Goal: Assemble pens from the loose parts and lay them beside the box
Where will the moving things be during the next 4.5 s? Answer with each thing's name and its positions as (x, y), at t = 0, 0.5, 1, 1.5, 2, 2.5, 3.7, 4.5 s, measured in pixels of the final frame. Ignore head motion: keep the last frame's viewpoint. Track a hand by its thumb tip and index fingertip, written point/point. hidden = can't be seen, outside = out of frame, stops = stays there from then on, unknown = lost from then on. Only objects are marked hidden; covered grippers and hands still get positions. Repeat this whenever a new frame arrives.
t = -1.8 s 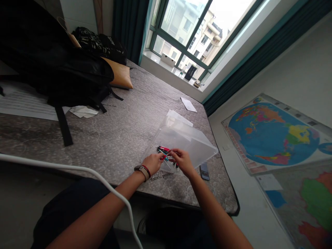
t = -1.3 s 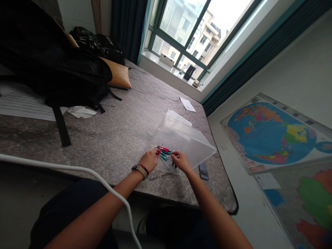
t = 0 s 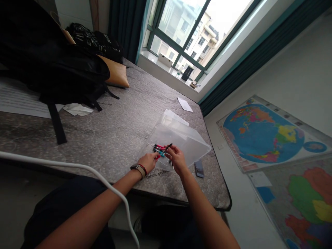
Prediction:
red pen barrel: (157, 157) (158, 156) (161, 156) (162, 156) (163, 158) (170, 174) (163, 162) (164, 158)
black pen grip: (169, 147) (163, 151) (167, 148) (165, 149) (167, 154) hidden hidden (168, 155)
left hand: (157, 160)/(159, 158) (158, 159)/(160, 155) (164, 158)/(165, 158) (165, 159)/(166, 158) (163, 162)/(165, 160) (167, 179)/(170, 179) (164, 166)/(164, 165) (166, 163)/(166, 157)
right hand: (169, 148)/(169, 146) (163, 153)/(162, 151) (164, 151)/(166, 149) (168, 148)/(165, 145) (169, 155)/(168, 152) (175, 171)/(173, 167) (166, 158)/(164, 157) (172, 153)/(170, 151)

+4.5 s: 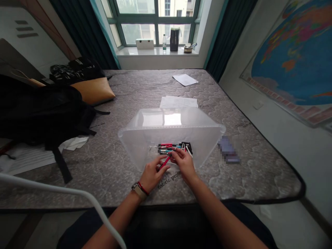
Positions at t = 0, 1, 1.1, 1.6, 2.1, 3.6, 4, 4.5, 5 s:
red pen barrel: (166, 161) (170, 165) (171, 165) (170, 165) (173, 166) (163, 160) (161, 160) (161, 161) (162, 163)
black pen grip: (170, 155) (174, 157) (174, 157) (174, 155) (177, 158) (161, 151) (158, 151) (159, 153) (162, 155)
left hand: (170, 167)/(170, 159) (170, 172)/(170, 166) (171, 172)/(172, 169) (172, 171)/(172, 168) (174, 174)/(174, 170) (168, 166)/(167, 164) (164, 164)/(165, 164) (166, 166)/(164, 165) (166, 169)/(165, 167)
right hand: (174, 152)/(173, 148) (177, 153)/(174, 153) (178, 152)/(176, 153) (178, 152)/(175, 152) (180, 152)/(178, 151) (186, 147)/(182, 148) (185, 148)/(182, 149) (185, 148)/(186, 153) (174, 161)/(173, 159)

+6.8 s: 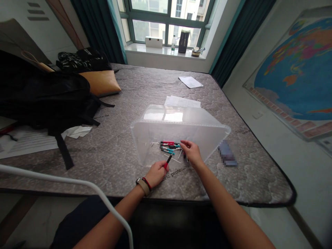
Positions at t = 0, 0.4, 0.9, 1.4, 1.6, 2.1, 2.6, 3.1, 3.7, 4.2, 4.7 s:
red pen barrel: (166, 165) (166, 165) (165, 161) (168, 160) (165, 159) (166, 159) (166, 160) (166, 161) (167, 161) (163, 163) (164, 162)
black pen grip: (169, 158) (169, 158) (169, 155) (169, 157) (167, 155) (167, 155) (168, 156) (168, 156) (168, 157) (155, 156) (156, 155)
left hand: (165, 171)/(168, 172) (165, 170)/(167, 172) (165, 162)/(169, 163) (171, 162)/(168, 161) (169, 161)/(165, 160) (170, 162)/(165, 161) (171, 161)/(171, 160) (169, 162)/(171, 161) (171, 164)/(173, 163) (163, 157)/(163, 159) (165, 157)/(164, 160)
right hand: (180, 144)/(180, 142) (174, 150)/(172, 148) (172, 151)/(172, 150) (172, 150)/(170, 152) (171, 151)/(168, 149) (171, 152)/(169, 152) (171, 151)/(167, 149) (170, 152)/(169, 151) (170, 152)/(166, 153) (189, 141)/(184, 141) (190, 140)/(184, 141)

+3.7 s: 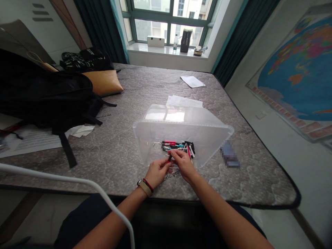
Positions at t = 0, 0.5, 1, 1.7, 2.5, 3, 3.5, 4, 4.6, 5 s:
red pen barrel: (169, 160) (165, 162) (166, 162) (169, 164) (169, 163) (162, 157) stops
black pen grip: (170, 157) (157, 156) (158, 155) (164, 155) (162, 154) (155, 159) stops
left hand: (173, 164)/(175, 163) (165, 156)/(165, 158) (167, 156)/(166, 159) (172, 160)/(170, 161) (172, 159)/(168, 159) (166, 157)/(163, 156) (163, 156)/(160, 155) stops
right hand: (172, 152)/(168, 153) (190, 141)/(186, 141) (192, 140)/(186, 141) (182, 152)/(180, 149) (178, 150)/(178, 150) (178, 148)/(178, 149) (176, 152)/(174, 151) (175, 153)/(175, 152) (175, 152)/(175, 158) (176, 150)/(177, 157)

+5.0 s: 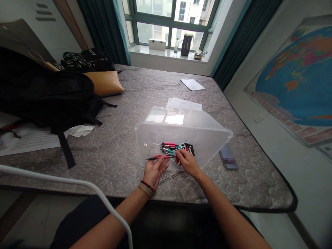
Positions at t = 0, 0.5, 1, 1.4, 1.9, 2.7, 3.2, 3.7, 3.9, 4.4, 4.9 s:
red pen barrel: (162, 158) (161, 158) (161, 158) (160, 157) (161, 157) (166, 160) (173, 174) (134, 199) (123, 173) (119, 161) (116, 162)
black pen grip: (153, 159) (152, 159) (152, 159) (151, 159) (152, 158) (157, 160) (166, 164) (138, 179) (127, 160) (123, 152) (120, 153)
left hand: (164, 157)/(161, 156) (164, 156)/(161, 156) (163, 156)/(161, 156) (163, 156)/(161, 156) (163, 156)/(161, 156) (170, 160)/(167, 160) (174, 166)/(173, 168) (142, 187)/(135, 199) (130, 167)/(124, 177) (125, 159)/(122, 158) (118, 153)/(117, 155)
right hand: (176, 152)/(176, 159) (176, 153)/(176, 161) (176, 153)/(176, 160) (176, 153)/(176, 158) (175, 155)/(176, 161) (190, 145)/(180, 150) (196, 142)/(184, 148) (183, 147)/(178, 152) (179, 152)/(176, 157) (183, 148)/(180, 153) (187, 145)/(184, 144)

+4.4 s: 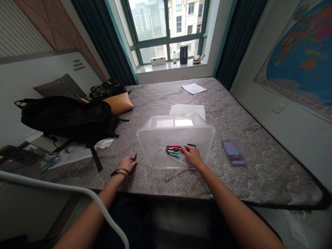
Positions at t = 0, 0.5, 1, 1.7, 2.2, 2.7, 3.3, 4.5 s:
teal pen barrel: (175, 154) (175, 154) (174, 155) (166, 157) (169, 160) (170, 161) (172, 166) (166, 159)
left hand: (137, 162)/(135, 162) (130, 157)/(130, 159) (177, 168)/(177, 174) (168, 157)/(170, 156) (169, 159)/(171, 159) (172, 162)/(173, 161) (173, 168)/(176, 165) (166, 160)/(164, 152)
right hand: (182, 148)/(181, 152) (186, 144)/(185, 144) (177, 156)/(174, 154) (169, 159)/(170, 158) (183, 151)/(181, 151) (183, 152)/(179, 152) (179, 155)/(178, 153) (178, 155)/(177, 156)

